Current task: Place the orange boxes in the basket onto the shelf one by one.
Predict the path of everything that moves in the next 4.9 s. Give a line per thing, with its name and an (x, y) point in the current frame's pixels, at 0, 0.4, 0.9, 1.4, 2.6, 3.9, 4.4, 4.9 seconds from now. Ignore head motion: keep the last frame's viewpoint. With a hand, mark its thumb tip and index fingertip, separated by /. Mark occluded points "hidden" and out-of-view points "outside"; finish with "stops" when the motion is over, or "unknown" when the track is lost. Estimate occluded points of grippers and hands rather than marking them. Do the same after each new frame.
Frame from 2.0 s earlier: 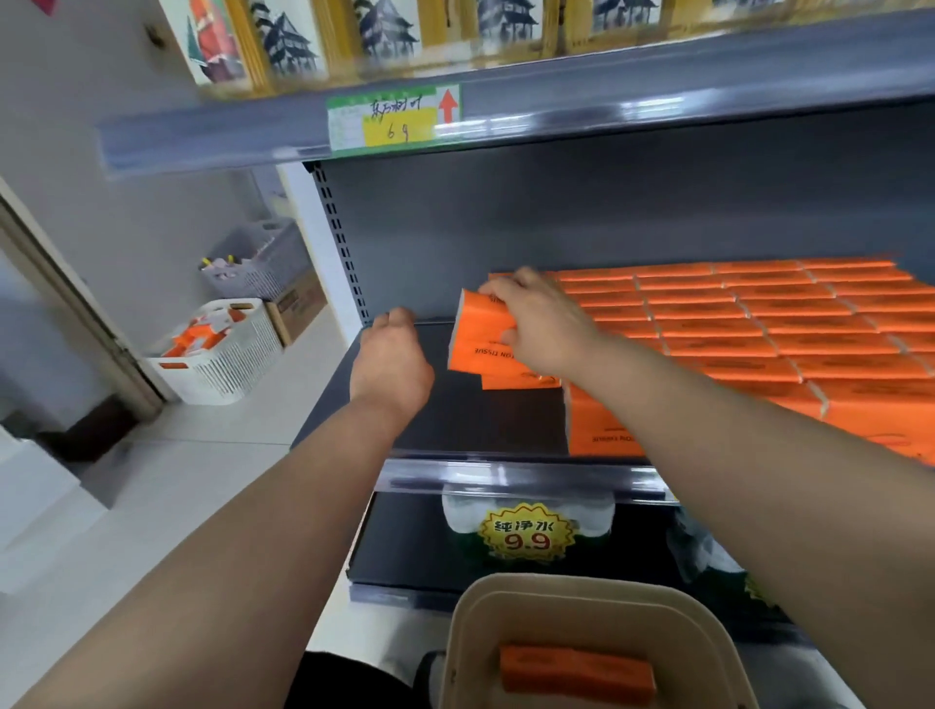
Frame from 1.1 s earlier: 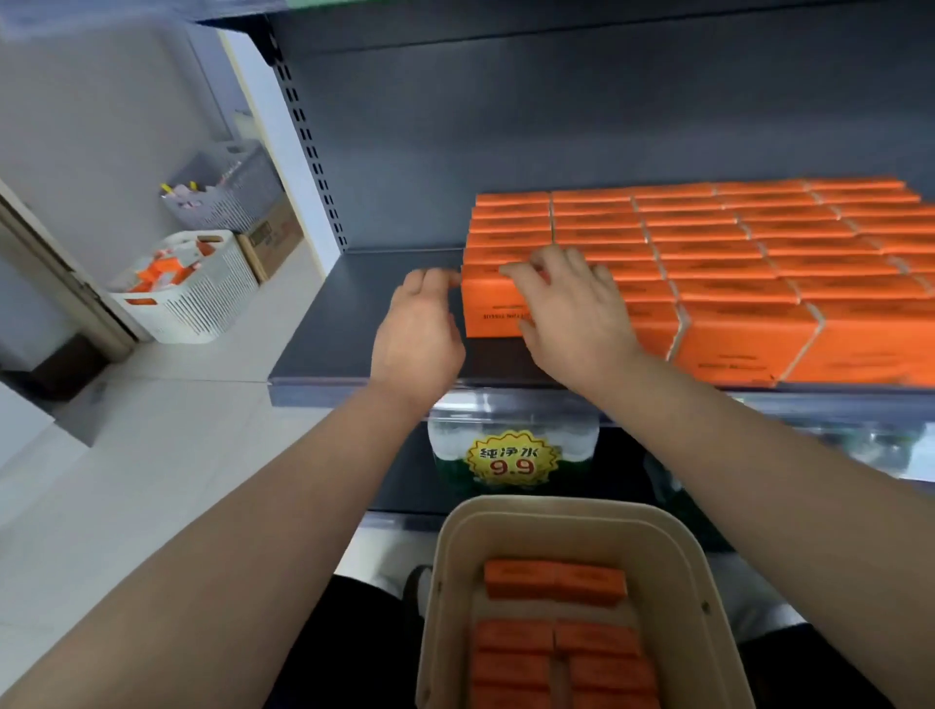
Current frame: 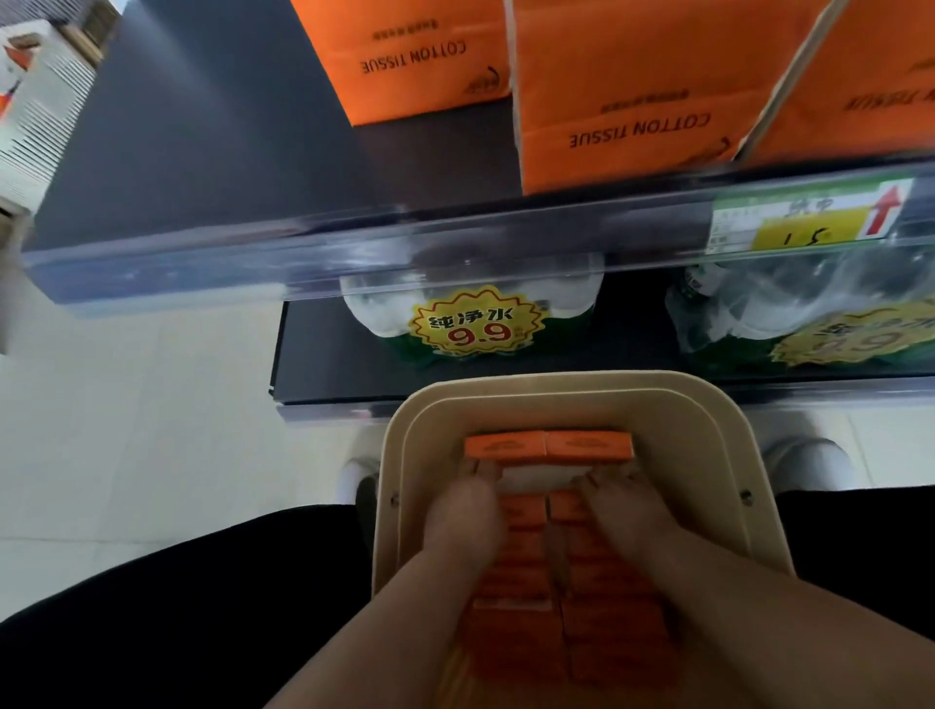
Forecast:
orange tissue pack: (514, 512) (518, 512) (522, 512) (520, 484) (364, 23) outside stops
orange tissue pack: (579, 507) (592, 487) (594, 513) (592, 504) (850, 5) (378, 113) (396, 117) (399, 119)
left hand: (492, 494)/(502, 461) (496, 501)/(504, 474) (504, 501)/(507, 489) (515, 502)/(507, 478) (224, 4)/outside (34, 113)/outside (100, 106)/outside (422, 404)/(471, 396)
right hand: (592, 486)/(572, 477) (595, 495)/(585, 469) (634, 580)/(603, 513) (611, 510)/(582, 463) unknown

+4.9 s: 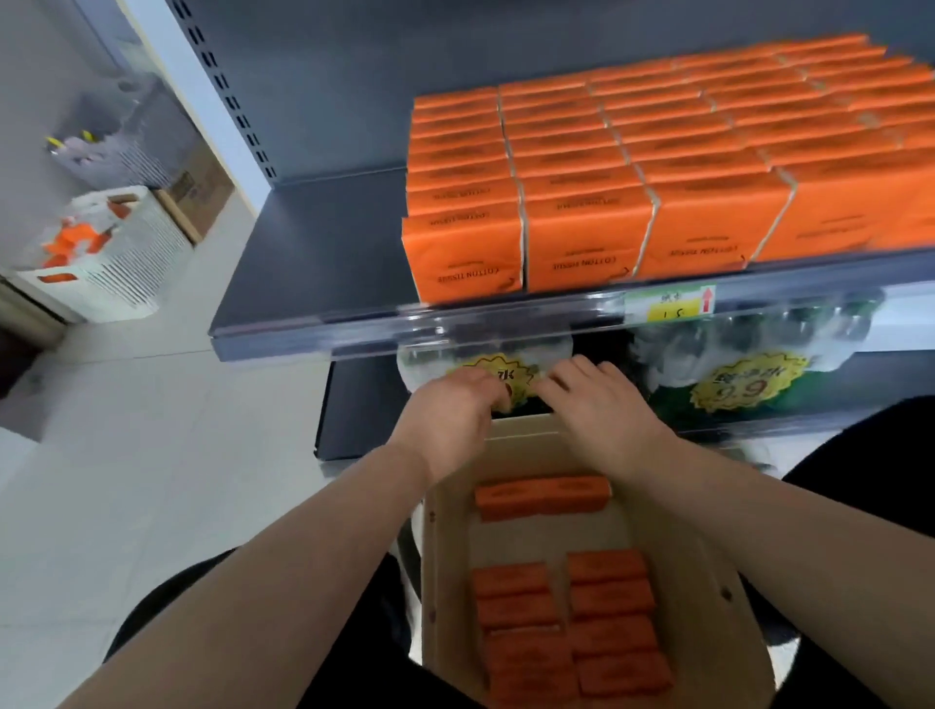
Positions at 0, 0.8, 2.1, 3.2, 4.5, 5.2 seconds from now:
orange tissue pack: (508, 498) (503, 497) (533, 514) (361, 269) (392, 143) (378, 128)
orange tissue pack: (577, 493) (556, 495) (595, 520) (508, 243) (485, 84) (347, 133)
left hand: (471, 412)/(500, 408) (504, 498)/(508, 480) (529, 511)/(530, 498) (293, 255)/(283, 241) (362, 111)/(380, 86) (243, 139)/(249, 100)
right hand: (575, 424)/(544, 394) (578, 491)/(566, 470) (599, 504)/(580, 482) (537, 249)/(505, 169) (510, 47)/outside (344, 101)/(320, 77)

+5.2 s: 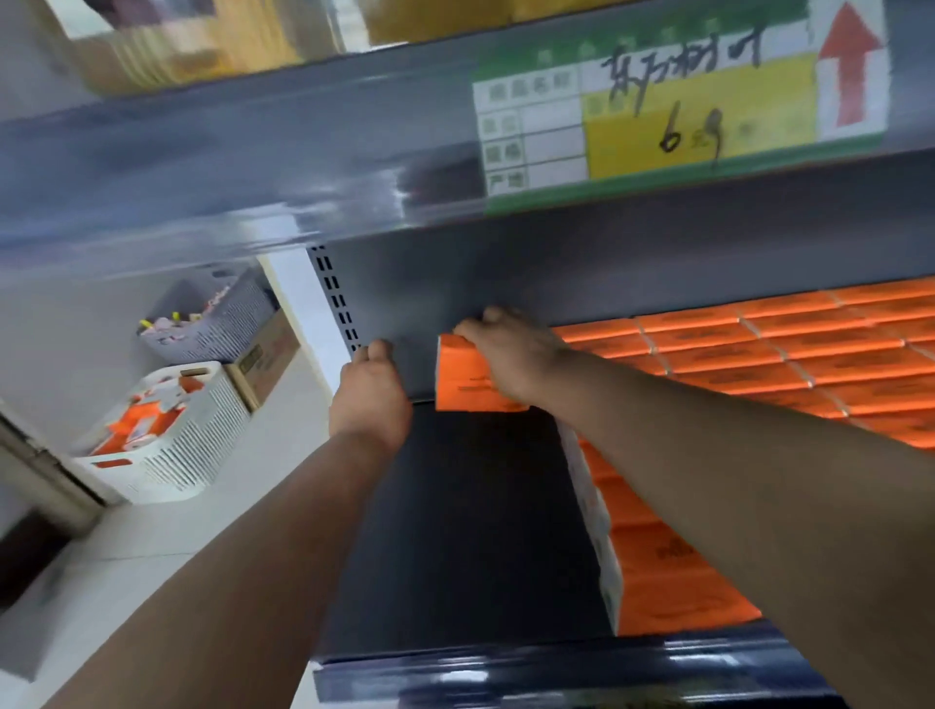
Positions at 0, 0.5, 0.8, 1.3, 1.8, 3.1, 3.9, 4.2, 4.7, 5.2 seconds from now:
orange tissue pack: (481, 374) (501, 390) (505, 390) (500, 374) stops
orange tissue pack: outside outside outside outside outside outside outside outside (504, 532) (511, 407)
orange tissue pack: outside outside outside outside outside outside outside outside (785, 489) (690, 410)
left hand: (372, 389)/(380, 345) (412, 405)/(424, 368) (429, 398)/(440, 362) (705, 672)/(702, 595) outside outside outside outside (460, 542)/(451, 503) (475, 406)/(482, 366)
right hand: (487, 350)/(459, 323) (512, 374)/(477, 331) (545, 380)/(504, 336) outside/(839, 699) outside outside outside outside (849, 501)/(777, 385) (736, 383)/(664, 325)

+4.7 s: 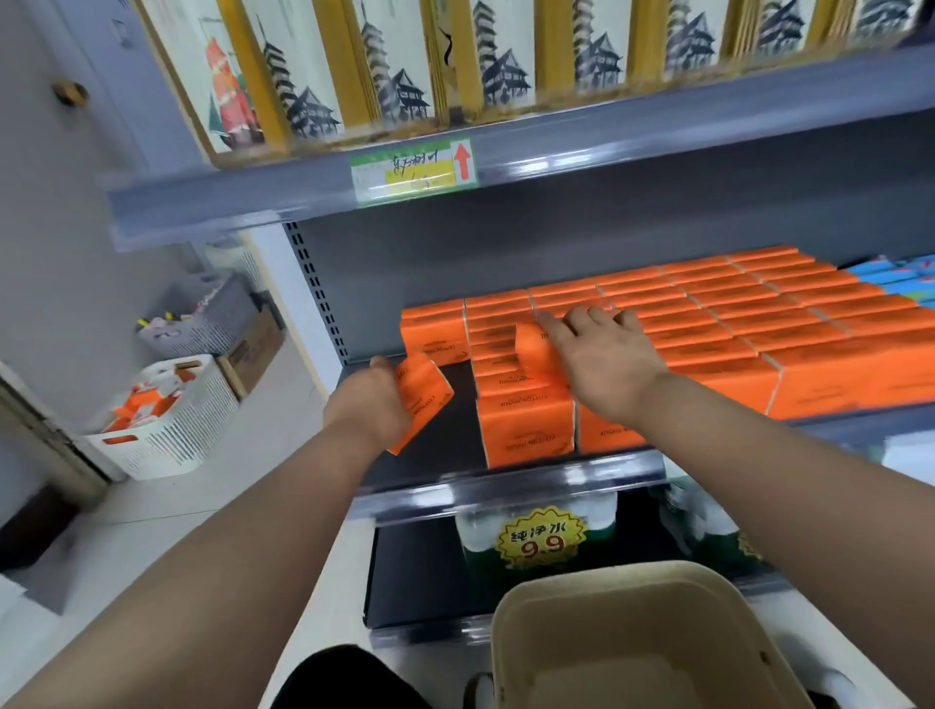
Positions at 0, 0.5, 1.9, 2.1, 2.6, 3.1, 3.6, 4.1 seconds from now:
orange tissue pack: (415, 399) (434, 346) (430, 332) stops
orange tissue pack: (548, 351) (521, 323) (427, 364) (426, 363) (438, 360) stops
left hand: (386, 399)/(382, 381) (407, 342)/(414, 319) (358, 364)/(361, 338) (363, 359)/(366, 334) (420, 369)/(427, 334) (604, 627)/(607, 582) outside/(593, 701) outside
right hand: (576, 353)/(545, 299) (544, 308)/(507, 277) (440, 355)/(418, 322) (440, 364)/(417, 322) (482, 399)/(469, 349) (695, 661)/(663, 586) outside outside

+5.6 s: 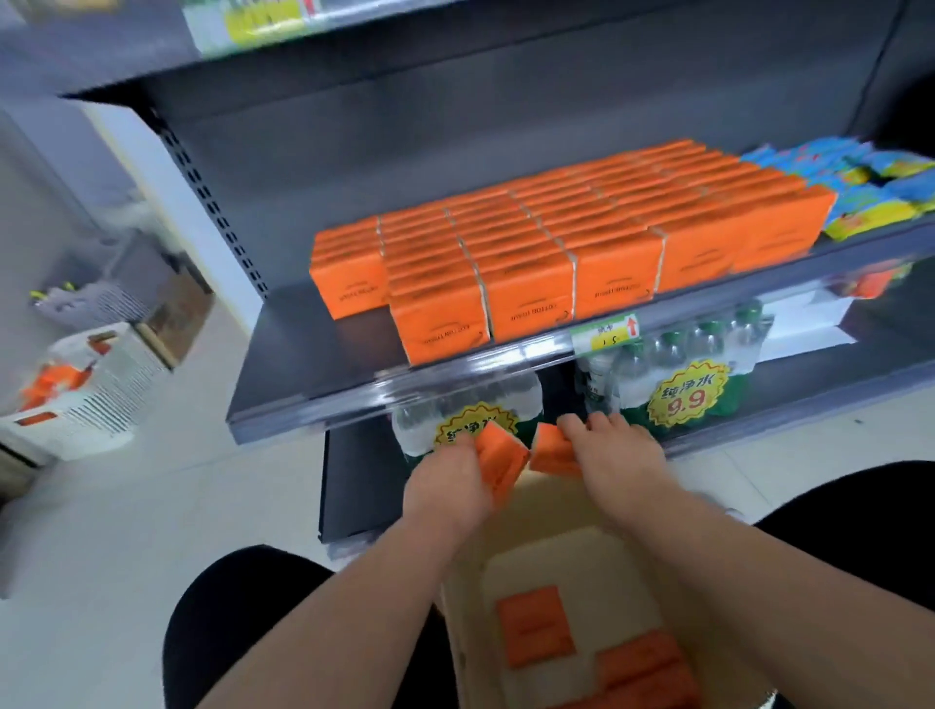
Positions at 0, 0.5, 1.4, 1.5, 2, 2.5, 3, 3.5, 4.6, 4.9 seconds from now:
orange tissue pack: (497, 460) (419, 327) (359, 291) (363, 292) (345, 276) stops
orange tissue pack: (564, 450) (523, 295) (437, 243) (439, 243) (334, 239) (363, 316) (361, 318) (356, 298) stops
orange tissue pack: (533, 626) (533, 626) (533, 626) (533, 626) (533, 626) (533, 626) (533, 626) (533, 626) (538, 604) (541, 615)
orange tissue pack: (637, 658) (637, 658) (637, 658) (637, 658) (637, 658) (637, 658) (637, 658) (637, 658) (612, 615) (602, 590)
left hand: (485, 468)/(473, 454) (384, 335)/(376, 306) (314, 279)/(334, 255) (317, 274)/(337, 250) (251, 287)/(248, 245) (255, 314)/(257, 286) (271, 296)/(279, 270) (428, 403)/(441, 373) (524, 587)/(520, 577) (549, 612)/(520, 588)
right hand: (588, 455)/(563, 419) (558, 302)/(514, 251) (442, 216)/(412, 175) (441, 214)/(414, 177) (324, 209)/(300, 171) (347, 283)/(317, 261) (358, 290)/(324, 257) (516, 439)/(491, 398) (620, 607)/(611, 599) (610, 592)/(602, 568)

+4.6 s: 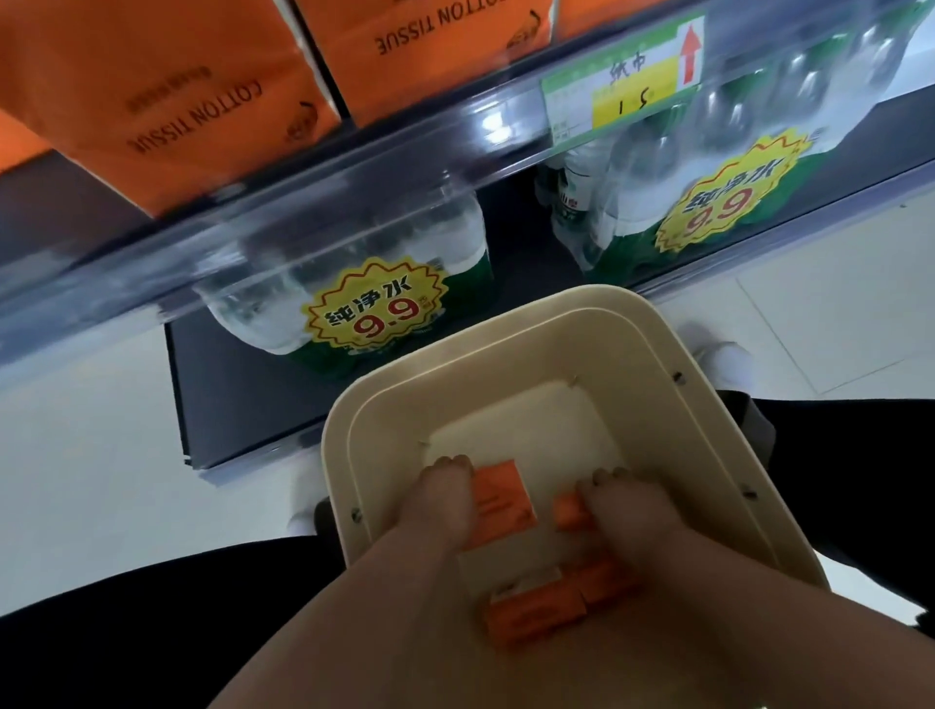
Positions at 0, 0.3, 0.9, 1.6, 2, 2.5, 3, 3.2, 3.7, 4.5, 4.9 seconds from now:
orange tissue pack: (494, 503) (497, 498) (489, 461) (357, 500) hidden outside outside outside outside outside outside
orange tissue pack: (584, 509) (572, 481) (560, 462) (539, 528) hidden hidden hidden hidden outside outside outside
left hand: (475, 495)/(469, 476) (508, 503)/(471, 475) (507, 475)/(469, 444) (340, 475)/(319, 407) outside outside outside outside outside outside outside
right hand: (595, 501)/(582, 485) (583, 483)/(572, 452) (578, 451)/(562, 432) (576, 439)/(525, 355) unknown

